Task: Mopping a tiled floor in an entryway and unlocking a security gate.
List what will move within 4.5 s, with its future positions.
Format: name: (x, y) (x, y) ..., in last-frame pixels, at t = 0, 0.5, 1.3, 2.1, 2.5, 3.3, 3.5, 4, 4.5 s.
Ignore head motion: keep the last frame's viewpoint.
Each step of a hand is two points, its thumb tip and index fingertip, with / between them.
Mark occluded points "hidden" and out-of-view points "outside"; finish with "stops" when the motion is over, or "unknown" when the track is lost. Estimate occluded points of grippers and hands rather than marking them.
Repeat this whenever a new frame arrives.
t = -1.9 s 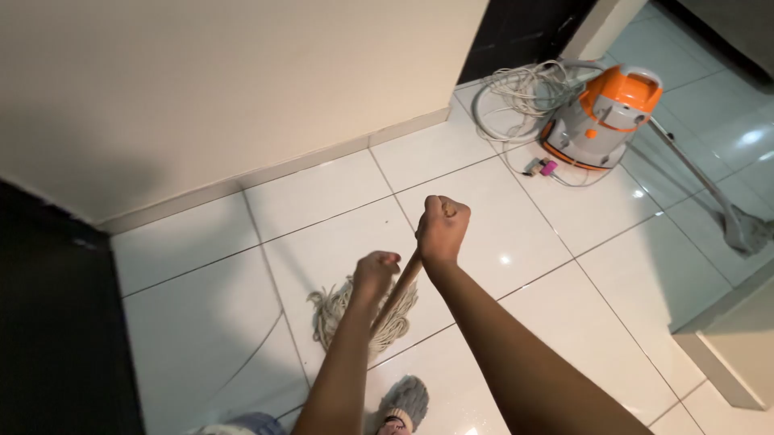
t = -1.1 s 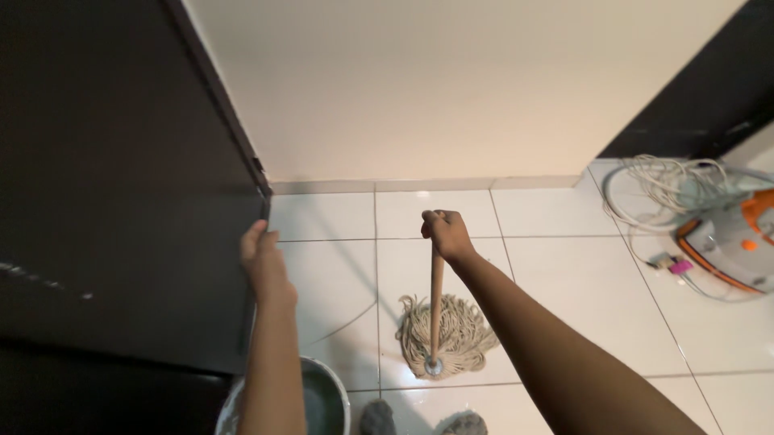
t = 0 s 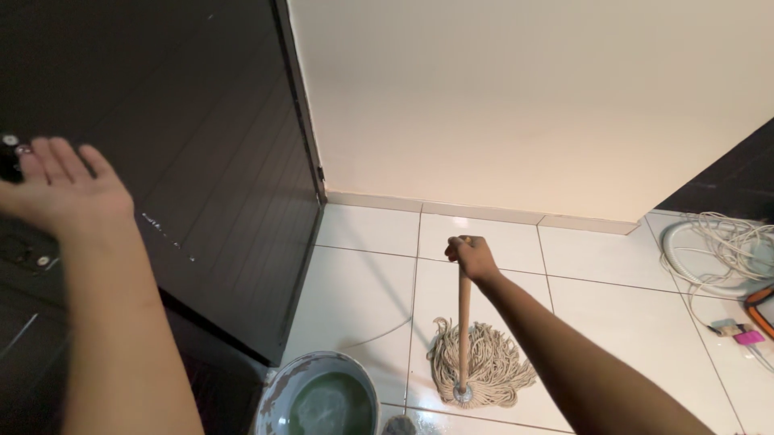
string mop with wooden handle: (464, 355) (456, 350) (457, 350) (451, 351) (452, 345) (463, 345) (462, 345) (478, 344) (482, 345)
dark wooden door with metal lock: (187, 157) (187, 157) (187, 157) (171, 156) (185, 153) (273, 162) (347, 160) (331, 126) (321, 108)
left hand: outside/(20, 157) outside outside/(2, 192) (106, 206)/(11, 189) (121, 201)/(25, 187) (337, 194)/(292, 192) (399, 200)/(352, 183) (390, 155)/(334, 147) (397, 107)/(318, 81)
right hand: (452, 239)/(449, 252) (449, 236)/(445, 249) (439, 235)/(439, 248) (416, 235)/(421, 251) (413, 232)/(418, 248) (438, 218)/(441, 235) (444, 217)/(447, 234) (471, 216)/(471, 230) (492, 200)/(488, 219)

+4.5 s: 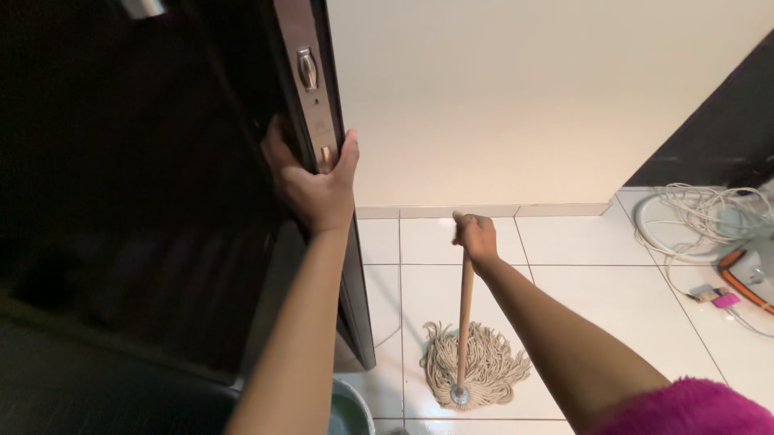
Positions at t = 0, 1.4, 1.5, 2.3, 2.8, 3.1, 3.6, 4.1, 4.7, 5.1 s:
string mop with wooden handle: (462, 354) (474, 358) (480, 363) (557, 378) (546, 380) (549, 389) (544, 397) (587, 418) outside outside
dark wooden door with metal lock: (284, 139) (300, 103) (311, 104) (389, 118) (399, 121) (410, 132) (422, 150) (422, 150) hidden hidden
left hand: (354, 134)/(279, 116) (407, 103)/(335, 84) (423, 102)/(353, 82) (508, 106)/(455, 76) (511, 130)/(470, 89) (508, 154)/(466, 114) (527, 205)/(511, 182) (659, 244)/(650, 227) outside/(768, 319) outside
right hand: (457, 214)/(456, 231) (557, 204)/(550, 228) (569, 209)/(562, 234) (629, 260)/(620, 284) (614, 249)/(609, 271) (620, 259)/(618, 281) (634, 271)/(633, 292) (706, 324)/(706, 348) (772, 407)/(766, 424) outside

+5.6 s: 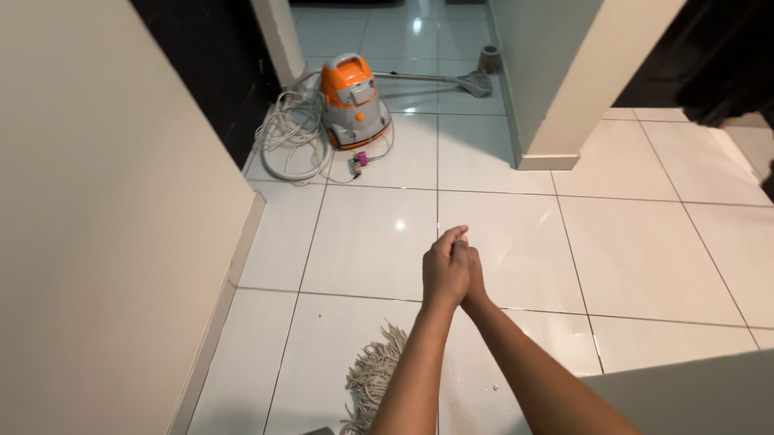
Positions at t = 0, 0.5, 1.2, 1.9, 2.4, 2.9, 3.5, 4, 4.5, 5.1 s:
string mop with wooden handle: (387, 375) (415, 361) (404, 385) (386, 390) (391, 402) (399, 406) (403, 425) (402, 425) outside outside
left hand: (462, 241)/(465, 230) (471, 233)/(457, 220) (471, 328)/(477, 314) (505, 380)/(495, 371) (535, 417)/(521, 404) (552, 431)/(538, 420) outside outside outside outside
right hand: (442, 251)/(446, 262) (466, 233)/(454, 245) (487, 274)/(478, 302) (527, 336)/(514, 363) (566, 370)/(548, 396) (602, 397)/(578, 422) outside outside outside outside

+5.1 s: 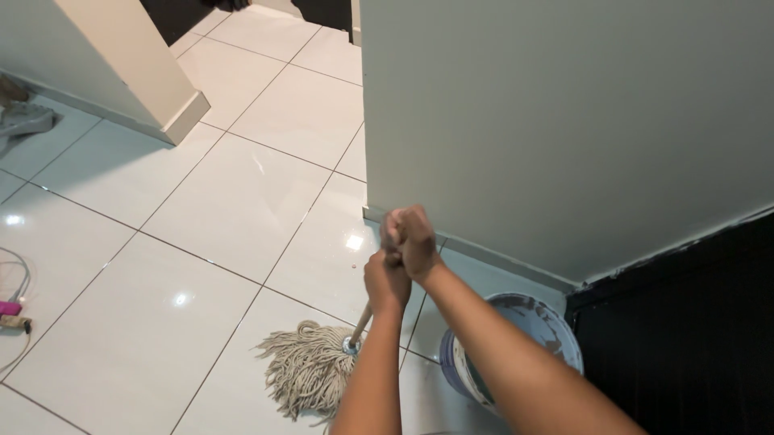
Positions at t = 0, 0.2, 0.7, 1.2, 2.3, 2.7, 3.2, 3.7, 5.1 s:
string mop with wooden handle: (356, 336) (350, 334) (343, 318) (327, 270) (418, 259) (412, 286) (360, 304) (275, 308) (431, 418)
left hand: (401, 251)/(399, 260) (381, 263)/(382, 263) (330, 267)/(339, 277) (339, 226)/(345, 234) (489, 243)/(480, 240) (496, 272)/(486, 262) (466, 309)/(461, 303) (354, 304)/(353, 304) (475, 348)/(470, 339)
right hand: (397, 212)/(402, 237) (370, 225)/(380, 250) (307, 243)/(335, 256) (333, 196)/(352, 210) (496, 168)/(497, 200) (559, 195)/(549, 219) (549, 262)/(543, 280) (400, 255)/(399, 278) (502, 312)/(516, 354)

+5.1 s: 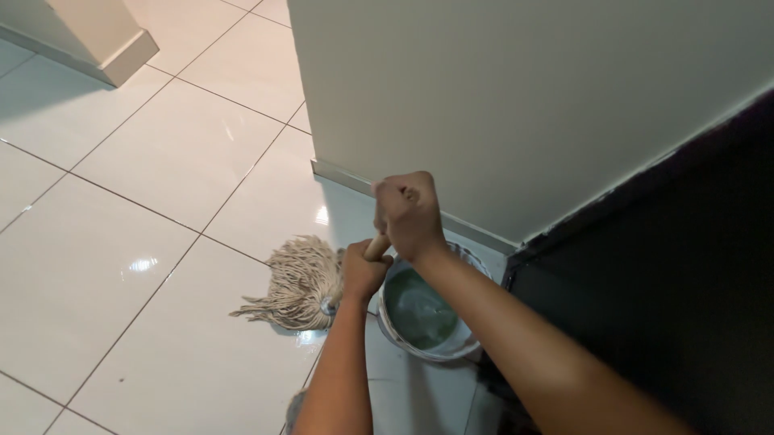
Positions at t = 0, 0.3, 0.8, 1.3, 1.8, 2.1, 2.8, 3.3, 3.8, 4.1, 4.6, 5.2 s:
string mop with wooden handle: (330, 300) (324, 334) (286, 328) (166, 321) (67, 353) (46, 380) (125, 384) (234, 381) (302, 346) (324, 313) (360, 300) (398, 295)
left hand: (386, 257)/(383, 250) (406, 281)/(398, 270) (383, 300)/(382, 296) (257, 304)/(262, 297) (138, 328)/(135, 330) (106, 336)/(94, 351) (198, 318)/(198, 324) (305, 306)/(293, 311) (352, 260)/(349, 270) (395, 254)/(387, 250) (477, 206)/(454, 191) (592, 224)/(579, 196)
right hand: (378, 185)/(389, 221) (450, 199)/(448, 217) (455, 244)/(452, 261) (313, 250)/(313, 270) (123, 276)/(126, 307) (39, 303)/(66, 340) (71, 281)/(132, 305) (203, 230)/(246, 256) (264, 239)/(330, 243) (335, 189)/(371, 226) (455, 176)/(460, 199) (590, 201)/(581, 212)

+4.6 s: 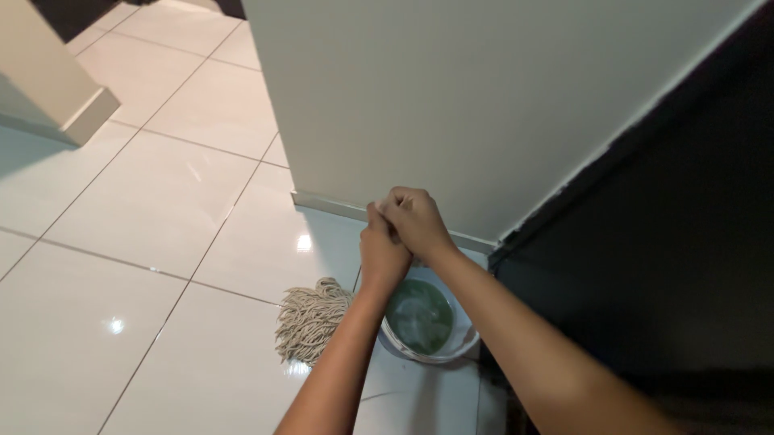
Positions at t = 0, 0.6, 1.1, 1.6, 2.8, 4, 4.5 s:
string mop with wooden handle: (329, 321) (360, 311) (444, 301) (444, 301) (444, 301) (444, 301) hidden
left hand: (407, 223)/(387, 213) (497, 225)/(484, 204) (552, 229)/(523, 195) (677, 242)/(653, 196) outside outside outside
right hand: (379, 202)/(387, 221) (493, 206)/(492, 216) (623, 231)/(603, 239) (773, 254)/(741, 258) outside outside outside

